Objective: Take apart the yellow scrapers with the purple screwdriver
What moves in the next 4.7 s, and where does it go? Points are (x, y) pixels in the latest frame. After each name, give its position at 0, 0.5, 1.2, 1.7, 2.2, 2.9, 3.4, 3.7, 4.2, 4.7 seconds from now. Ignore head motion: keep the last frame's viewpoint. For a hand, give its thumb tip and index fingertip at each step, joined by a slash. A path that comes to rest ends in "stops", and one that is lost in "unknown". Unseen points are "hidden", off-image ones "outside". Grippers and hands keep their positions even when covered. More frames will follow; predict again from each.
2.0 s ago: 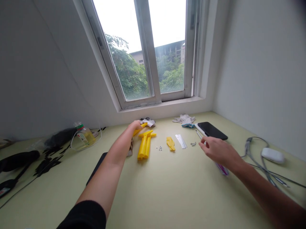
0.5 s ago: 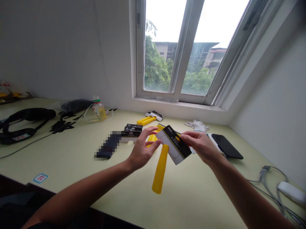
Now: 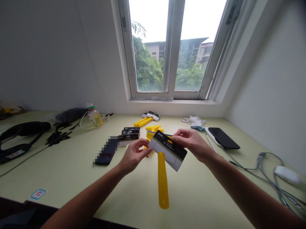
yellow scraper: (162, 165) (164, 159) (174, 125) (175, 127) (175, 128) (175, 128) (174, 131) (172, 136) (162, 150) (164, 149)
black and white cardboard sleeve: (168, 150) (170, 180) (126, 123) (125, 135) (128, 136) stops
black and white cardboard sleeve: (128, 140) (128, 140) (128, 140) (131, 145) (132, 147) (133, 147) (132, 146) (132, 144) (135, 148) (132, 145)
metal scraper blade: hidden (163, 132) (187, 107) (186, 107) (185, 109) (185, 108) (183, 110) (178, 114) (165, 126) (166, 127)
left hand: (153, 149)/(152, 147) (152, 184)/(159, 187) (124, 128)/(120, 117) (124, 133)/(122, 134) (122, 140)/(132, 134) (129, 140)/(133, 131) (126, 149)/(134, 147) (126, 146)/(133, 140) (130, 149)/(141, 141) (130, 149)/(136, 142)
right hand: (170, 137)/(174, 141) (174, 135)/(177, 139) (196, 114)/(197, 116) (194, 114)/(196, 117) (193, 115)/(195, 118) (194, 115)/(195, 118) (192, 116)/(193, 119) (188, 119)/(189, 123) (174, 131)/(177, 134) (174, 131)/(177, 134)

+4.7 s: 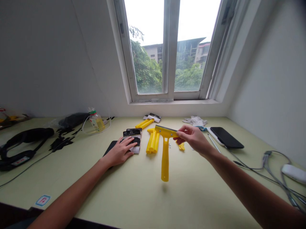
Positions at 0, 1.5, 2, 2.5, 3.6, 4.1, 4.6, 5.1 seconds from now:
yellow scraper: (165, 151) (163, 167) (164, 167) (165, 172) (165, 172) (165, 172) (165, 172) (169, 169)
purple screwdriver: hidden hidden (233, 125) (224, 120) (288, 108) (295, 109) (292, 109) (246, 115)
metal scraper blade: (167, 128) (175, 165) (176, 165) (180, 172) stops
left hand: (132, 153)/(137, 145) (158, 175)/(168, 168) (159, 174)/(170, 168) (186, 165)/(188, 151) (199, 150)/(201, 150) (211, 157)/(215, 158) (221, 175)/(218, 157) (176, 165)/(178, 161)

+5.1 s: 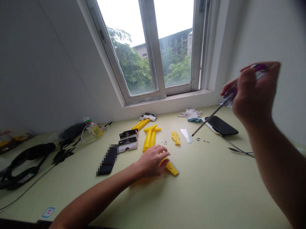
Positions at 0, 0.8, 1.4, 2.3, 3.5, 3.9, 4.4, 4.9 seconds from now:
yellow scraper: (164, 165) (161, 168) (161, 168) (161, 169) (154, 170) stops
purple screwdriver: (225, 102) (170, 132) (169, 131) (171, 132) (164, 133) stops
metal scraper blade: (175, 166) (171, 165) (171, 166) (171, 168) (169, 171) stops
left hand: (169, 160)/(172, 156) (158, 172)/(165, 166) (158, 172)/(165, 165) (158, 173)/(165, 168) (165, 157)/(170, 153) (166, 159)/(168, 160) (166, 159)/(166, 159) (167, 161)/(165, 160)
right hand: (246, 70)/(245, 73) (170, 115)/(173, 114) (169, 116)/(172, 115) (170, 123)/(176, 125) (154, 126)/(157, 126) (161, 129)/(154, 122) (150, 120)/(158, 122) (157, 126)/(158, 125)

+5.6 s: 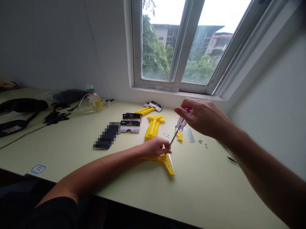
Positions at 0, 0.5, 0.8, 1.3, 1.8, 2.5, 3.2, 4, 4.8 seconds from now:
purple screwdriver: (179, 127) (177, 126) (177, 126) (176, 127) (173, 129) (187, 122) (200, 139) (199, 140) (191, 139)
left hand: (171, 154)/(167, 152) (171, 152)/(168, 151) (171, 151)/(171, 152) (171, 154)/(169, 153) (172, 154)/(170, 154) (166, 145)/(171, 145) (161, 162)/(168, 161) (161, 162)/(167, 161) (159, 160)/(167, 158)
right hand: (175, 108)/(185, 115) (180, 114)/(183, 114) (180, 116)/(180, 113) (179, 114)/(177, 113) (184, 124)/(171, 118) (189, 109)/(189, 97) (211, 128)/(215, 118) (208, 131)/(211, 119) (192, 129)/(185, 122)

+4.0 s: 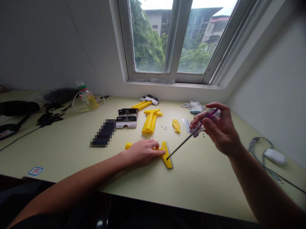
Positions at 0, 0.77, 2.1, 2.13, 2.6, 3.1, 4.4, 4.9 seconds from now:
purple screwdriver: (196, 130) (186, 130) (139, 120) (142, 117) (178, 138) (198, 132) (193, 141) (192, 131)
right hand: (205, 121)/(208, 108) (187, 120)/(180, 113) (147, 126)/(146, 128) (150, 125)/(149, 124) (180, 140)/(167, 128) (191, 133)/(192, 126) (196, 137)/(187, 140) (192, 124)/(195, 118)

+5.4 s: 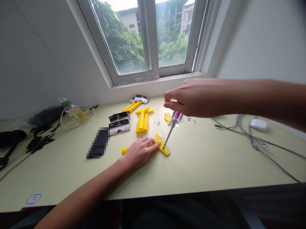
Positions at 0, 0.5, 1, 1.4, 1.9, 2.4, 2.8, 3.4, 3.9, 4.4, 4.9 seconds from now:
yellow scraper: (153, 145) (153, 145) (153, 144) (150, 139) (150, 140) (150, 142) (151, 142) (151, 141) (151, 140) (149, 136) (148, 140)
purple screwdriver: (174, 122) (167, 122) (185, 105) (197, 130) (198, 135) (195, 134) (192, 133) (182, 133) (184, 133) (188, 130) (171, 114)
metal scraper blade: (166, 143) (166, 143) (166, 143) (164, 137) (168, 130) (178, 116) (175, 113) (175, 113) (175, 113) hidden hidden
left hand: (152, 148)/(161, 143) (153, 148)/(161, 143) (153, 148)/(160, 143) (148, 143)/(157, 137) (149, 143)/(157, 139) (149, 144)/(158, 140) (149, 145)/(159, 140) (151, 144)/(159, 139) (151, 143)/(158, 138) (149, 141)/(156, 135) (144, 144)/(158, 139)
right hand: (167, 113)/(175, 108) (165, 117)/(161, 112) (181, 82)/(179, 80) (167, 129)/(166, 124) (166, 127)/(164, 119) (176, 113)/(179, 114) (163, 134)/(161, 130) (156, 133)/(155, 131) (160, 132)/(154, 130) (162, 127)/(157, 121) (179, 70)/(179, 79)

